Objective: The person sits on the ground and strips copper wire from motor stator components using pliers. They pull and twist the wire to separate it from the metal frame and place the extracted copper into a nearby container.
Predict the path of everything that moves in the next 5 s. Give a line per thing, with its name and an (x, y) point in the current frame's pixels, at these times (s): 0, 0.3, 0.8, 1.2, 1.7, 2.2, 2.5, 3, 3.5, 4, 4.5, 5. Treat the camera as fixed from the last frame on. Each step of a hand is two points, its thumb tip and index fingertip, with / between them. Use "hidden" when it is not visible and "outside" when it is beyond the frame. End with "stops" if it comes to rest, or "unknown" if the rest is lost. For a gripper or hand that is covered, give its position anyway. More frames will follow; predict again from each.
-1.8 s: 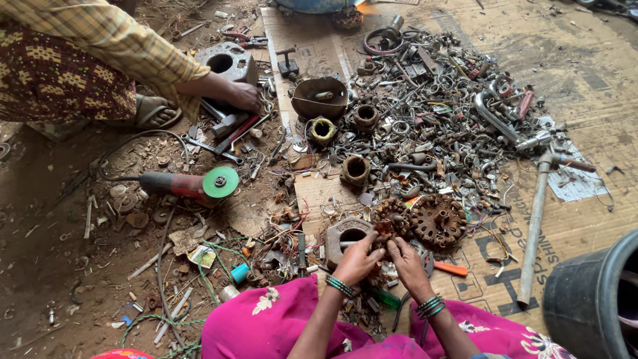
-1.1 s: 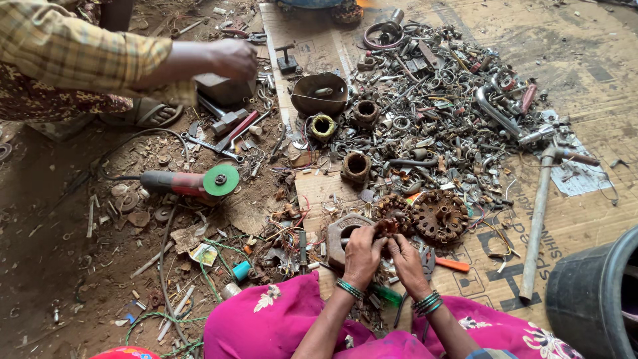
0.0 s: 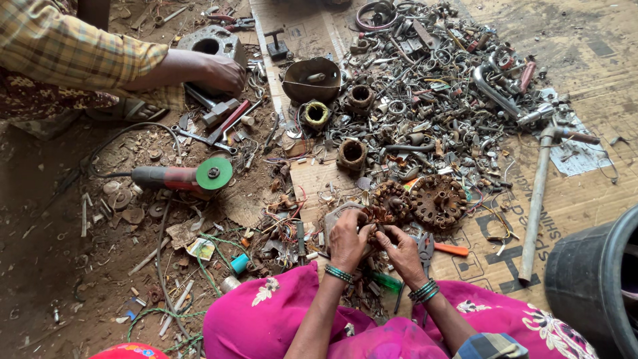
left hand: (372, 226)/(363, 219) (368, 226)/(364, 213) (384, 225)/(375, 213) (388, 227)/(380, 216) (382, 223)/(379, 220) (365, 218)/(374, 226) (378, 224)/(378, 220) (383, 231)/(373, 222) (367, 222)/(366, 222) (374, 223)/(367, 217) stops
right hand: (378, 235)/(376, 228) (379, 233)/(378, 232) (384, 232)/(387, 225) (382, 232)/(388, 217) (386, 230)/(386, 224) (383, 241)/(383, 229) (391, 230)/(392, 225) (389, 228)/(389, 232) (372, 234)/(380, 231) (377, 232)/(380, 229) stops

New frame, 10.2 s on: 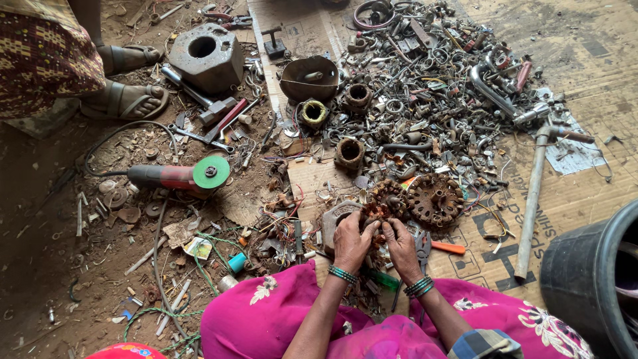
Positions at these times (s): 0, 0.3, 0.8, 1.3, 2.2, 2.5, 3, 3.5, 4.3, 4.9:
copper wire winding bundle: (377, 215) (377, 213) (381, 219) (374, 218) (373, 221) (372, 226) (372, 225) (369, 220) (362, 233) (369, 235)
left hand: (378, 222)/(362, 222) (375, 220)/(364, 217) (380, 223)/(371, 214) (370, 217)/(363, 216) (372, 223)/(364, 224) (372, 225)/(363, 228) (373, 226)/(363, 221) (371, 224)/(368, 227) (350, 215)/(362, 219) (358, 209)/(355, 237)
right hand: (384, 225)/(383, 222) (383, 226)/(383, 223) (388, 223)/(376, 224) (391, 222)/(386, 214) (377, 231)/(383, 219) (382, 227)/(384, 216) (386, 226)/(387, 216) (392, 220)/(387, 213) (365, 246)/(370, 223) (367, 249)/(376, 232)

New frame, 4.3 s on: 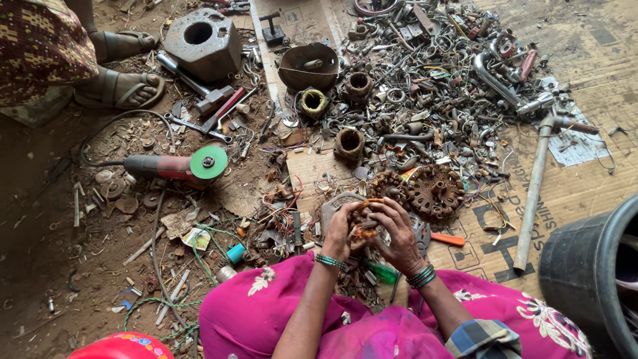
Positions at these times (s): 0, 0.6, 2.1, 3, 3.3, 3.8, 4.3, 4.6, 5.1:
copper wire winding bundle: (363, 221) (370, 223) (374, 215) (376, 210) stops
left hand: (351, 204)/(364, 207) (359, 197)/(357, 226) (372, 211)/(371, 212) (368, 206)/(369, 203) (372, 206)/(370, 199) (365, 205)/(369, 205) (362, 204)/(369, 201) (362, 204)/(368, 203) (370, 207)/(371, 207)
right hand: (366, 235)/(371, 212) (368, 238)/(377, 221) (383, 220)/(380, 209) (386, 217)/(371, 213) (378, 226)/(376, 213) (374, 227)/(370, 217) (373, 228)/(374, 209) (391, 216)/(375, 208) (380, 221)/(374, 213)

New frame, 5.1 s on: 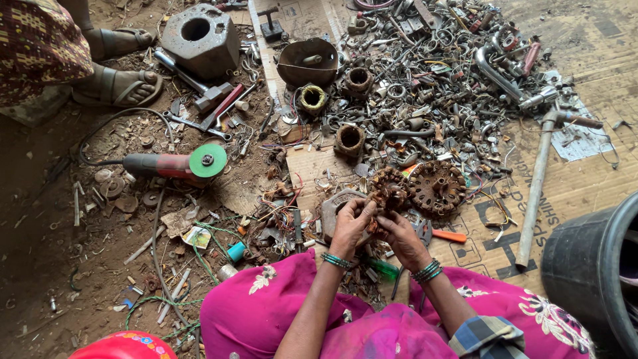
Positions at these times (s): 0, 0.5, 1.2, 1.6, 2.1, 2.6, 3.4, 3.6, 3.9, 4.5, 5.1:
copper wire winding bundle: (378, 207) (378, 216) (377, 208) (373, 215) (390, 215) (396, 214) (390, 202) (390, 207) (379, 203) (355, 223) (354, 215)
left hand: (371, 204)/(373, 204) (372, 206)/(370, 206) (368, 212)/(361, 212) (367, 204)/(364, 200) (382, 214)/(383, 210) (400, 241)/(389, 213) (393, 221)/(379, 202) (395, 224)/(380, 201) (386, 213)/(367, 194) (358, 209)/(347, 198) (359, 205)/(352, 195)
right hand: (382, 218)/(376, 210) (394, 215)/(381, 212) (380, 220)/(373, 215) (393, 212)/(380, 206) (394, 215)/(389, 205) (400, 210)/(396, 207) (395, 216)/(392, 211) (390, 221)/(387, 211) (383, 219)/(381, 204) (373, 242)/(376, 237) (374, 232)/(373, 216)

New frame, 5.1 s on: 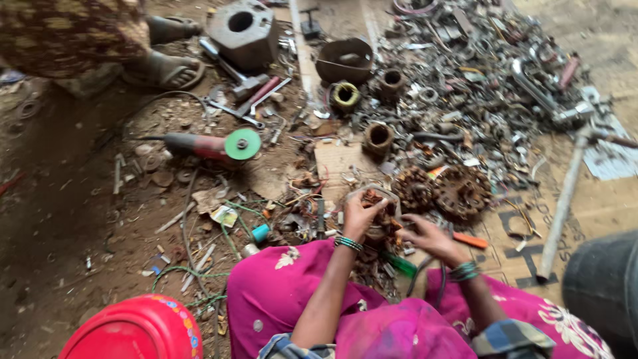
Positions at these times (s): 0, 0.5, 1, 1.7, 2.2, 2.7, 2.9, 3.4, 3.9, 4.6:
copper wire winding bundle: (380, 210) (378, 204) (415, 208) (417, 216) (424, 210) (412, 212) (413, 212) (424, 214) (427, 218) (427, 224)
left hand: (386, 201)/(380, 190) (388, 202)/(380, 192) (406, 231)/(404, 187) (405, 210)/(409, 204) (419, 226)/(418, 215) (407, 209)/(404, 209) (408, 209)/(407, 210) (416, 219)/(423, 209) (412, 215)/(421, 212) (418, 222)/(417, 205)
right hand: (400, 229)/(399, 213) (453, 177)/(457, 152) (430, 218)/(423, 210) (424, 223)/(428, 210) (421, 228)/(438, 206) (407, 231)/(418, 217) (407, 233)/(418, 218) (431, 230)/(437, 216) (436, 230)/(442, 217) (432, 235)/(439, 221)

